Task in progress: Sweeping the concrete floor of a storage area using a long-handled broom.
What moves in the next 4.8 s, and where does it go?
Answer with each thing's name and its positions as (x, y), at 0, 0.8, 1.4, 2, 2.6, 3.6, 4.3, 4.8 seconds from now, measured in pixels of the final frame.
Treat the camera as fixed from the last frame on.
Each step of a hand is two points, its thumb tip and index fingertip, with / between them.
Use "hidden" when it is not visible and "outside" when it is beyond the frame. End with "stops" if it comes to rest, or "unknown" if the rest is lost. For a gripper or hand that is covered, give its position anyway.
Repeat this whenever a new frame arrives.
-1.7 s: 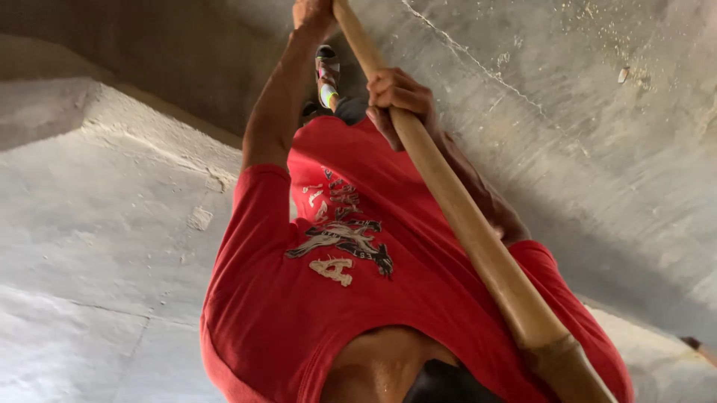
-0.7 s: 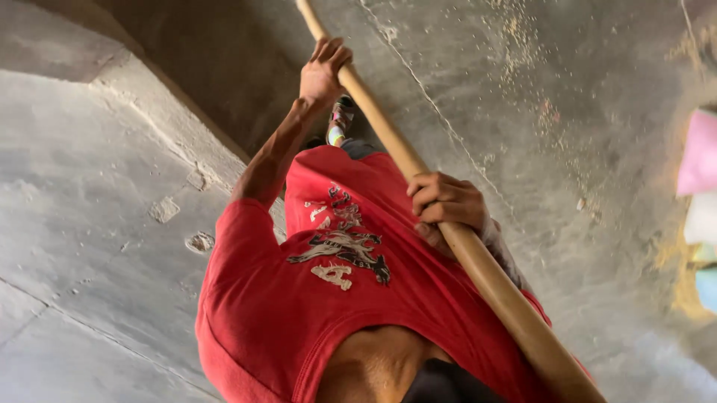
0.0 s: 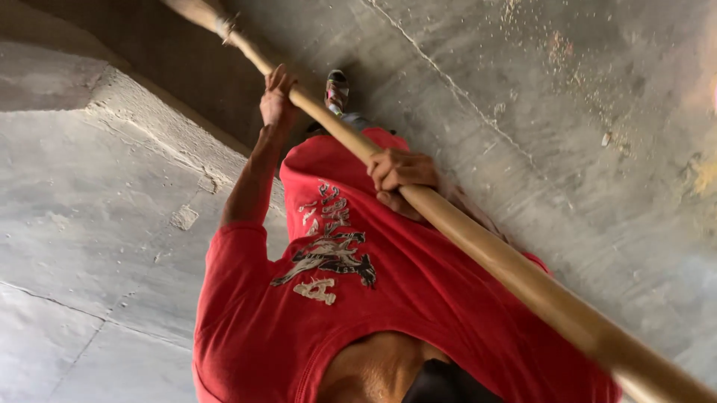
long bamboo-handled broom: (336, 127) (459, 28) outside outside outside outside outside outside
left hand: (302, 92)/(297, 78) outside outside outside outside outside outside outside
right hand: (377, 191)/(388, 191) (487, 90)/(516, 69) outside outside outside outside outside outside

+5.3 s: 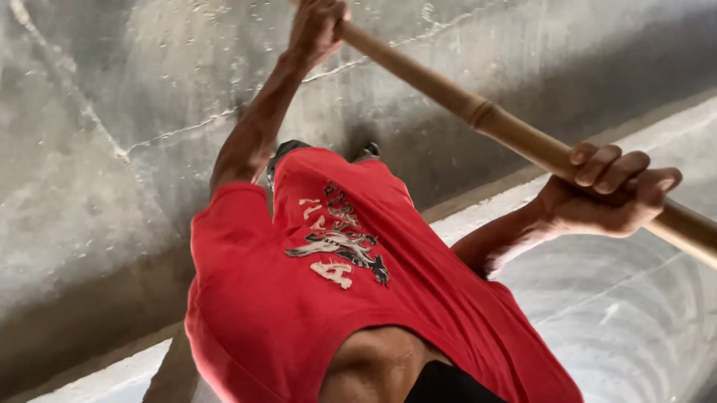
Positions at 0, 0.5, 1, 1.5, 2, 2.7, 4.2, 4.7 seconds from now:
long bamboo-handled broom: (420, 78) (435, 148) (425, 148) (459, 81) (493, 91) (415, 146) outside outside
left hand: (344, 18)/(340, 17) (357, 103)/(347, 103) (361, 119)/(357, 114) (402, 46)/(404, 36) (425, 44)/(425, 36) (337, 126)/(335, 127) outside unknown
right hand: (663, 183)/(639, 191) (695, 266)/(676, 254) (613, 225)/(615, 223) (602, 183)/(603, 187) (672, 221)/(672, 219) (594, 190)/(593, 187) (355, 46)/(368, 46) outside

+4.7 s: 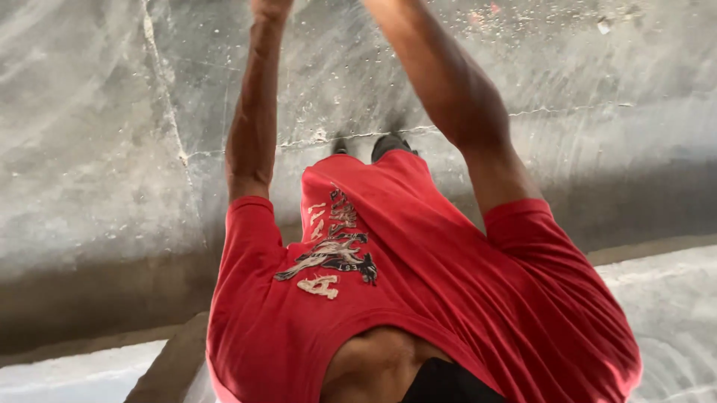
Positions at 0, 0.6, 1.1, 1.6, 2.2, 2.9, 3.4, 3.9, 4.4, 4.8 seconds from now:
long bamboo-handled broom: (303, 74) (150, 28) (182, 24) (137, 59) (182, 78) outside outside outside (130, 12) outside
right hand: (362, 31)/(375, 24) (202, 16)/outside (199, 12)/(196, 1) (164, 63)/(139, 51) (202, 60)/(191, 55) outside outside outside (129, 10)/outside outside

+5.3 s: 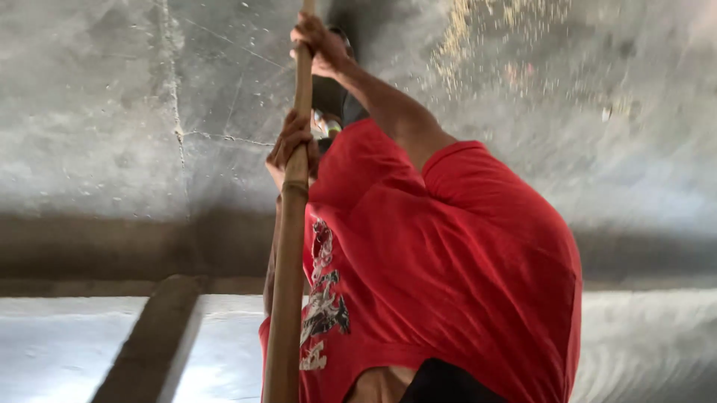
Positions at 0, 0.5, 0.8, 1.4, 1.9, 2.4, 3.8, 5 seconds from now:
long bamboo-handled broom: (303, 101) (411, 83) (404, 54) (229, 21) outside outside outside outside
left hand: (312, 144)/(308, 142) (422, 132)/(422, 124) (414, 103)/(415, 97) (244, 57)/(239, 51) (163, 3)/(156, 0) outside outside outside
right hand: (293, 60)/(296, 47) (402, 38)/(413, 25) (398, 2)/outside outside outside outside outside outside

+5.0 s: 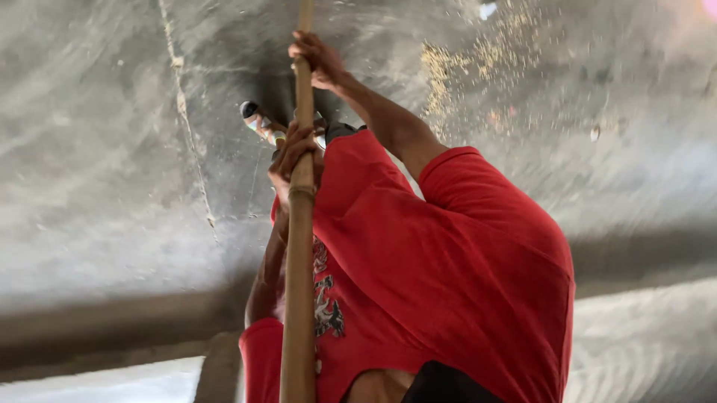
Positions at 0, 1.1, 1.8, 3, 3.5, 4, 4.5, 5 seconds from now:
long bamboo-handled broom: (305, 110) (197, 64) (74, 118) (265, 25) (150, 56) (125, 58) (103, 63) (145, 59)
left hand: (316, 150)/(311, 146) (190, 112)/(181, 108) (57, 144)/(47, 142) (244, 52)/(240, 37) (138, 88)/(129, 80) (121, 86)/(111, 81) (96, 103)/(86, 99) (127, 81)/(121, 76)
right hand: (292, 68)/(293, 58) outside (86, 88)/(73, 81) outside (143, 11)/outside (127, 39)/(122, 21) (104, 26)/(101, 10) (160, 29)/(148, 17)

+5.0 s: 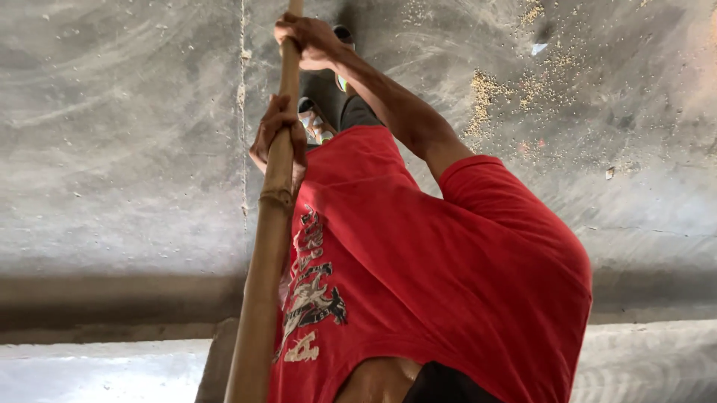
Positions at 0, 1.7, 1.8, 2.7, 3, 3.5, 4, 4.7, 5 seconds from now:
long bamboo-handled broom: (288, 90) (263, 75) (271, 75) (270, 135) (313, 128) (409, 117) (419, 125) (228, 69) (199, 73)
left hand: (294, 121)/(291, 116) (269, 103)/(266, 100) (271, 127)/(269, 122) (288, 177)/(285, 169) (327, 170)/(325, 161) (405, 152)/(412, 151) (415, 185)/(419, 177) (250, 88)/(243, 86) (207, 54)/(197, 48)

